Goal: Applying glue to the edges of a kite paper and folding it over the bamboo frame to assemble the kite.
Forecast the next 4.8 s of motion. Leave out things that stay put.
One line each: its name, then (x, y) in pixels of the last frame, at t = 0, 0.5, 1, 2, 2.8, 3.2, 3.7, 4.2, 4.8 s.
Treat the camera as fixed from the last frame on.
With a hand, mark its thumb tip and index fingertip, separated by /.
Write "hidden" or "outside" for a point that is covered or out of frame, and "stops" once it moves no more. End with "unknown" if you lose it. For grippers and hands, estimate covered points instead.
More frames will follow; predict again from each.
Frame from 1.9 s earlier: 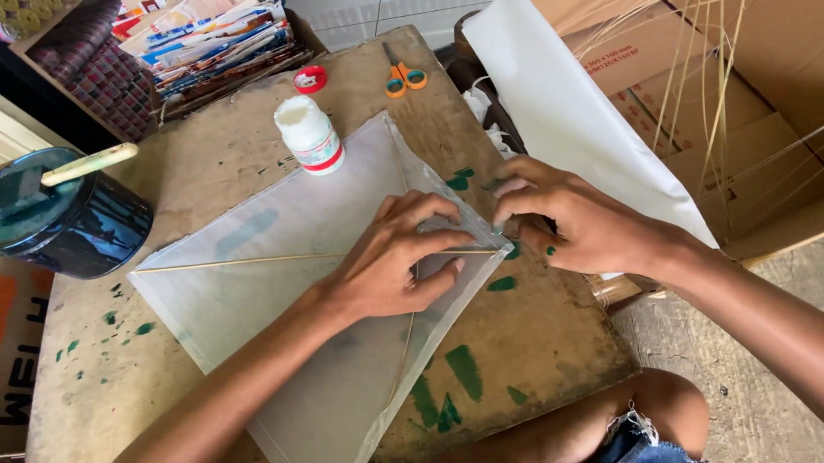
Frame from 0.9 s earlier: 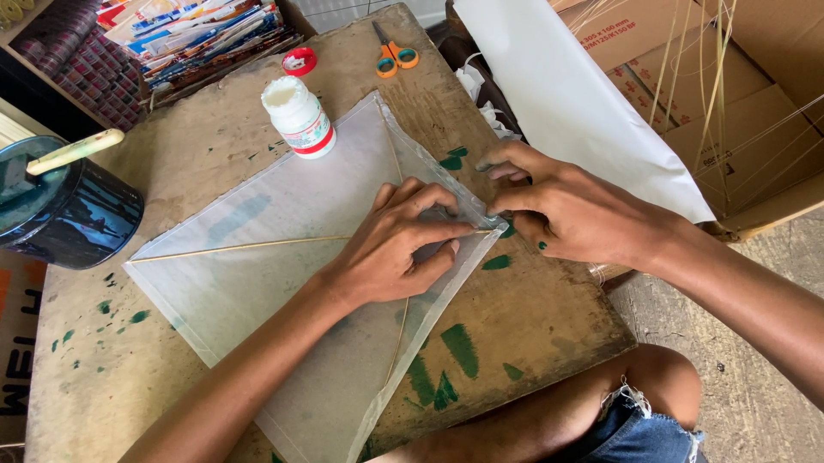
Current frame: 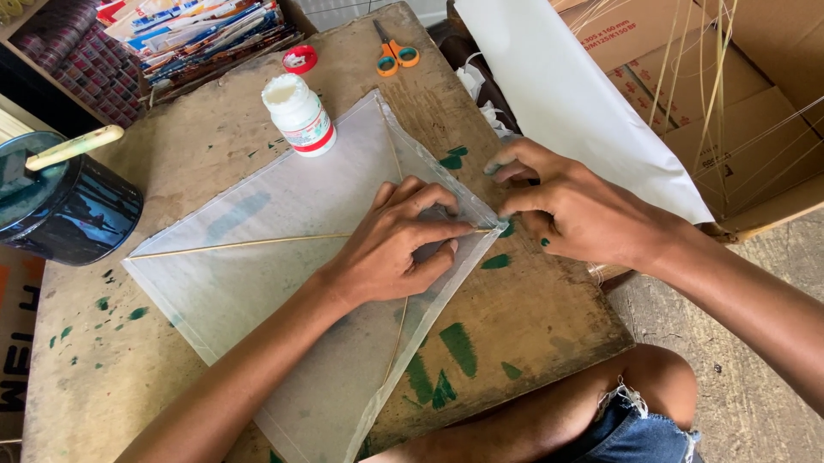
white glue jar with red label: (300, 117) (300, 117) (300, 117) (296, 115) (299, 110) (307, 71) (329, 43) (328, 47) (332, 53)
left hand: (449, 243)/(468, 235) (451, 244)/(470, 236) (443, 238)/(470, 227) (316, 139)/(272, 115) (319, 134)/(275, 111) (323, 94)/(282, 72) (347, 66)/(307, 43) (342, 73)/(305, 49) (363, 113)/(366, 105)
right hand: (538, 221)/(502, 226) (540, 217)/(481, 206) (542, 202)/(488, 198) (339, 109)/(299, 88) (351, 123)/(323, 87) (354, 92)/(329, 45) (370, 66)/(357, 23) (372, 72)/(357, 35) (404, 110)/(405, 64)

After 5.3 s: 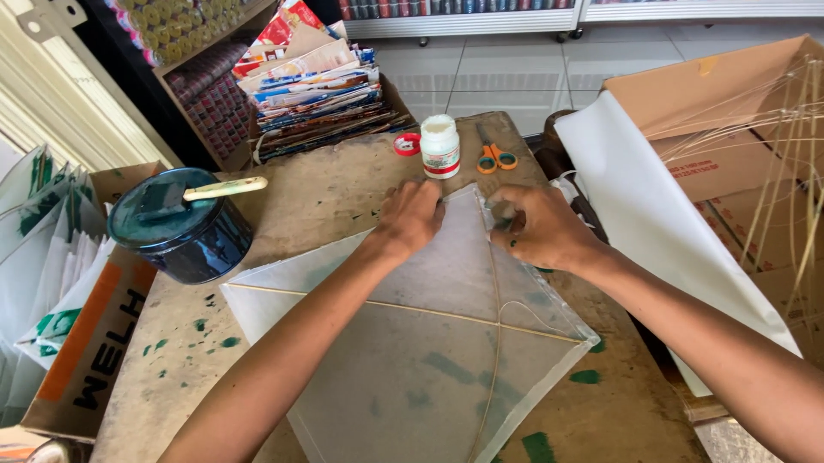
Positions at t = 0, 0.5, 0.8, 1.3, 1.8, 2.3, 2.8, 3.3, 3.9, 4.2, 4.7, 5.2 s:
left hand: (440, 204)/(435, 208) (438, 203)/(430, 208) (440, 204)/(433, 207) (458, 185)/(455, 196) (467, 184)/(465, 195) (467, 186)/(468, 189) (464, 186)/(464, 188) (464, 185)/(462, 188) (462, 180)/(464, 183) (461, 175)/(464, 180) (466, 173)/(465, 177) (477, 166)/(469, 169)
right hand: (487, 232)/(492, 196) (479, 246)/(487, 206) (480, 245)/(490, 208) (482, 244)/(492, 210) (484, 244)/(491, 214) (492, 221)/(493, 192) (480, 185)/(477, 155) (475, 184)/(473, 153) (485, 172)/(477, 146) (485, 173)/(480, 144) (490, 166)/(481, 140) (496, 163)/(487, 134)

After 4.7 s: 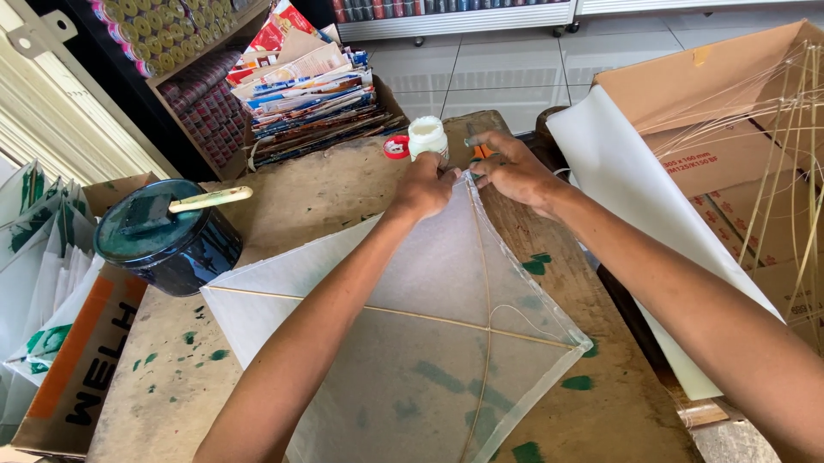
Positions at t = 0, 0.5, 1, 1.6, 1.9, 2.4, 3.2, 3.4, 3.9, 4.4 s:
translucent paper kite with bamboo frame: (406, 320) (409, 319) (405, 327) (402, 340) (403, 350) (409, 366) (423, 359) (422, 366) (410, 362) (412, 360)
left hand: (454, 173)/(454, 177) (464, 166)/(457, 169) (455, 170)/(448, 171) (401, 207)/(405, 208) (368, 228)/(371, 230) (309, 276)/(311, 279) (275, 293)/(282, 292) (280, 272)/(276, 252) (274, 276)/(283, 253) (281, 264)/(287, 253)
right hand: (476, 165)/(467, 139) (483, 162)/(473, 133) (473, 169)/(469, 137) (448, 214)/(451, 151) (423, 221)/(417, 155) (346, 243)/(313, 188) (314, 264)/(272, 221) (311, 273)/(271, 228) (327, 285)/(299, 233) (322, 269)/(305, 224)

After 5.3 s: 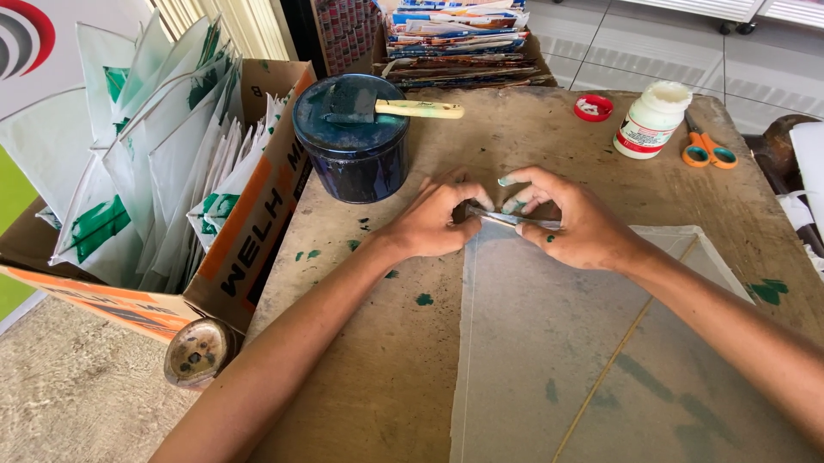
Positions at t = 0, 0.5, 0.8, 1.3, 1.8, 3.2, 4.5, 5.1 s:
left hand: (476, 220)/(491, 208) (478, 224)/(491, 207) (478, 223)/(494, 206) (475, 220)/(488, 210) (475, 221)/(489, 217) (475, 226)/(481, 225) (466, 225)/(474, 229) (463, 216)/(473, 208)
right hand: (523, 230)/(505, 179) (518, 225)/(500, 178) (515, 224)/(497, 180) (518, 226)/(501, 185) (518, 228)/(499, 181) (519, 227)/(500, 195) (523, 228)/(484, 206) (521, 234)/(480, 190)

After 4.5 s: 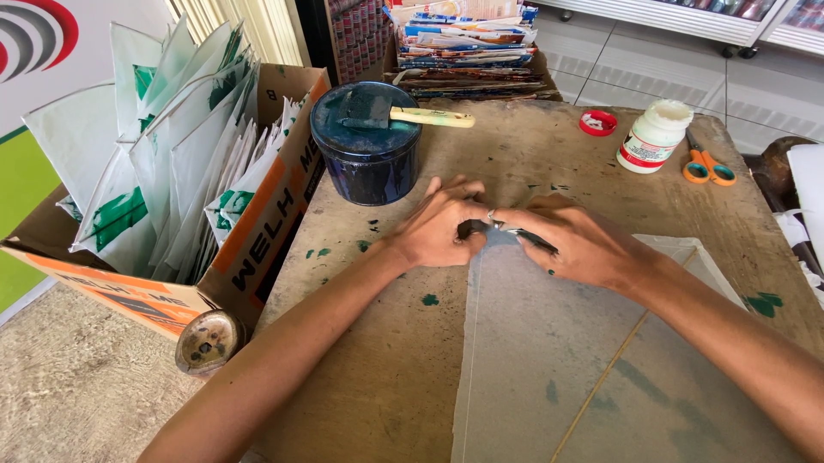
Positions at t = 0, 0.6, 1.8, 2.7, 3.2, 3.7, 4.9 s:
left hand: (472, 229)/(480, 234) (469, 220)/(480, 213) (461, 219)/(465, 210) (456, 218)/(491, 210) (460, 218)/(474, 234) (458, 223)/(483, 229) (533, 241)/(536, 232)
right hand: (527, 234)/(490, 212) (525, 240)/(487, 196) (528, 239)/(489, 199) (529, 239)/(489, 198) (536, 244)/(501, 198) (547, 247)/(526, 189) (582, 240)/(561, 183)

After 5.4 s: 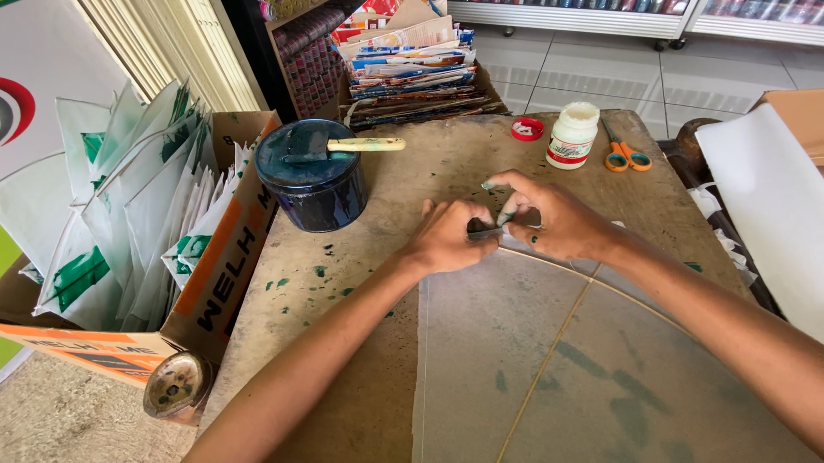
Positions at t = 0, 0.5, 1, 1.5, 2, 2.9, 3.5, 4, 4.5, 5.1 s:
translucent paper kite with bamboo frame: (558, 342) (554, 342) (549, 351) (544, 351) (546, 350) (537, 342) (554, 339) (538, 339) (522, 337) (516, 331)
left hand: (503, 239)/(496, 230) (500, 239)/(494, 234) (495, 251)/(495, 236) (502, 255)/(500, 234) (548, 263)/(556, 235) (557, 266)/(573, 234) (573, 271)/(591, 276) (575, 258)/(580, 264) (563, 239)/(576, 242) (590, 220)/(596, 215)
right hand: (512, 232)/(485, 185) (521, 240)/(494, 191) (552, 278)/(534, 198) (612, 256)/(588, 194) (611, 258)/(592, 200) (630, 252)/(609, 212) (662, 235)/(638, 200) (666, 242)/(625, 201) (631, 239)/(623, 204) (625, 220)/(613, 181)

